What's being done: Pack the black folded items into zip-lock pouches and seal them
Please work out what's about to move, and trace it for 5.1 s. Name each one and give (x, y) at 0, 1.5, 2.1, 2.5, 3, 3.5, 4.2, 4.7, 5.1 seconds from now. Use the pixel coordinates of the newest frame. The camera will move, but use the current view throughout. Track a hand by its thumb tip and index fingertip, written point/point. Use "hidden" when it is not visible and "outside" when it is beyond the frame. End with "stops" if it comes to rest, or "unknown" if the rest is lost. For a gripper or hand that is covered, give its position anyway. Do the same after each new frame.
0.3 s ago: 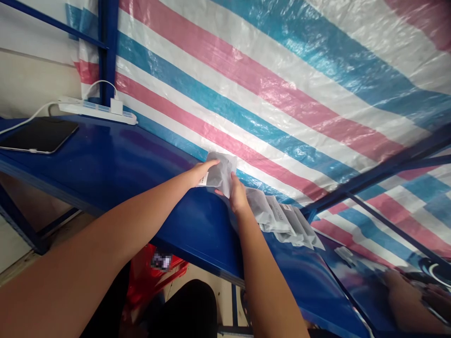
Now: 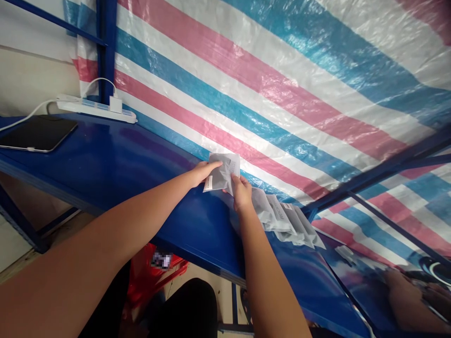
frosted zip-lock pouch: (223, 174) (234, 180) (226, 177) (217, 176) (220, 174) (228, 175) (226, 174) (217, 170) (215, 168)
right hand: (231, 174)/(230, 177) (224, 189)/(226, 185) (226, 191)/(226, 182) (225, 192)/(216, 180) (222, 187)/(223, 177) (218, 181)/(214, 179) (221, 179)/(218, 179) (236, 182)/(234, 182) (235, 182)/(234, 182)

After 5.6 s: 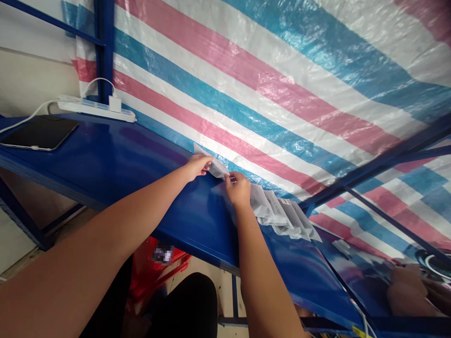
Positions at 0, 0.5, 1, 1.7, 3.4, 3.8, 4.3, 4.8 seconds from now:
left hand: (215, 159)/(211, 161) (207, 159)/(199, 153) (210, 168)/(210, 170) (209, 174)/(215, 167) (207, 175)/(215, 161) stops
right hand: (227, 175)/(227, 175) (226, 175)/(225, 175) (229, 180)/(227, 177) (225, 180)/(225, 177) (168, 265)/(171, 248) (170, 265)/(167, 254) (169, 263)/(169, 250) (162, 248)/(164, 242)

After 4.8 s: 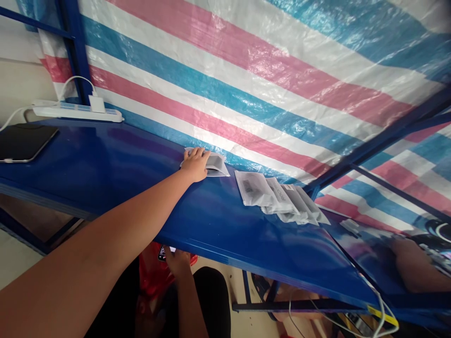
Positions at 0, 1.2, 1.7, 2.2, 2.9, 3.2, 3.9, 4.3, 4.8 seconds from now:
left hand: (206, 169)/(212, 154) (206, 170)/(212, 155) (208, 162)/(212, 158) (200, 147)/(197, 148) (207, 154)/(201, 165) (215, 151)/(204, 161) (210, 145)/(207, 160) (215, 148)/(204, 162) (214, 149)/(206, 163)
right hand: (168, 248)/(170, 241) (173, 251)/(181, 242) (188, 268)/(181, 278) (216, 173)/(214, 171) (221, 167)/(218, 171) (217, 168)/(216, 173) (218, 165)/(213, 167) stops

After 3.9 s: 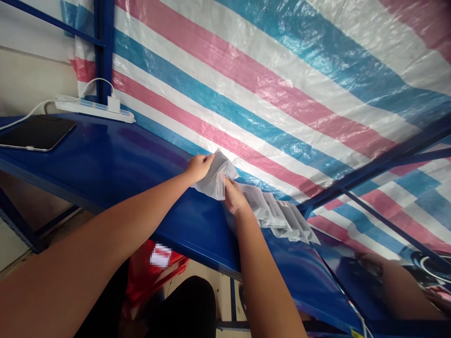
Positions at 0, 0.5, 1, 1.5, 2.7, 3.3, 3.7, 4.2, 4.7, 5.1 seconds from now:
frosted zip-lock pouch: (216, 176) (216, 179) (217, 179) (218, 180) (193, 174) stops
black folded fabric item: hidden hidden hidden hidden (239, 175) (231, 173) (224, 169) (216, 172) (219, 180) (222, 182)
left hand: (214, 155)/(209, 169) (218, 158)/(207, 170) (217, 159)/(208, 171) (218, 160)/(209, 171) (234, 168)/(229, 180) (242, 177)/(237, 174) (232, 167)/(229, 170) (225, 171)/(218, 172) (229, 180)/(223, 179) (230, 182)/(228, 180)
right hand: (219, 175)/(214, 175) (219, 177)/(214, 174) (219, 176)/(215, 172) (221, 176)/(217, 172) (237, 172)/(239, 171) (242, 170)/(232, 168) (243, 169)/(225, 172) (232, 172)/(224, 175) (226, 172)/(217, 173) (225, 174)/(219, 175)

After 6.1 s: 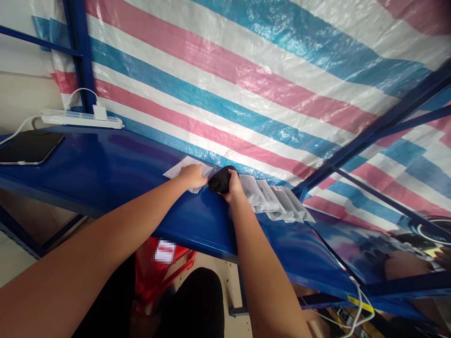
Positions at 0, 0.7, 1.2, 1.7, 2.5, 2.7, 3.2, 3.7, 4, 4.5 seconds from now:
frosted zip-lock pouch: (187, 171) (191, 170) (190, 165) (193, 169) (202, 161) (205, 162) (215, 169) (226, 174) (214, 172) (202, 168)
black folded fabric item: (222, 178) (218, 179) (215, 181) (218, 176) (211, 189) (212, 188) (215, 182) hidden hidden hidden
left hand: (209, 181)/(202, 177) (207, 171)/(204, 175) (204, 165)/(204, 166) (205, 169)/(207, 169) (218, 166)/(221, 165) (218, 169)/(221, 168) (204, 180)/(201, 182) (221, 187)/(217, 192) (219, 186)/(214, 192) (220, 184)/(214, 187)

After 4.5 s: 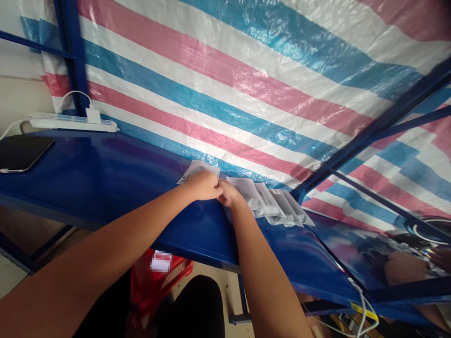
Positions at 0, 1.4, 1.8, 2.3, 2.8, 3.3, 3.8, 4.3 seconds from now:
frosted zip-lock pouch: (199, 173) (185, 173) (187, 167) (189, 165) (189, 167) (207, 169) (211, 170) (164, 164)
left hand: (218, 188)/(212, 192) (205, 185)/(213, 183) (196, 175)/(208, 179) (215, 181)/(215, 182) (212, 180)/(213, 182) (201, 168)/(202, 170) (205, 173)/(211, 162) (185, 169)/(185, 164)
right hand: (209, 182)/(209, 181) (215, 180)/(212, 185) (213, 182)/(212, 187) (212, 179)/(216, 183) (214, 180)/(219, 183) (227, 176)/(233, 180) (231, 176)/(238, 182) (228, 172)/(231, 178)

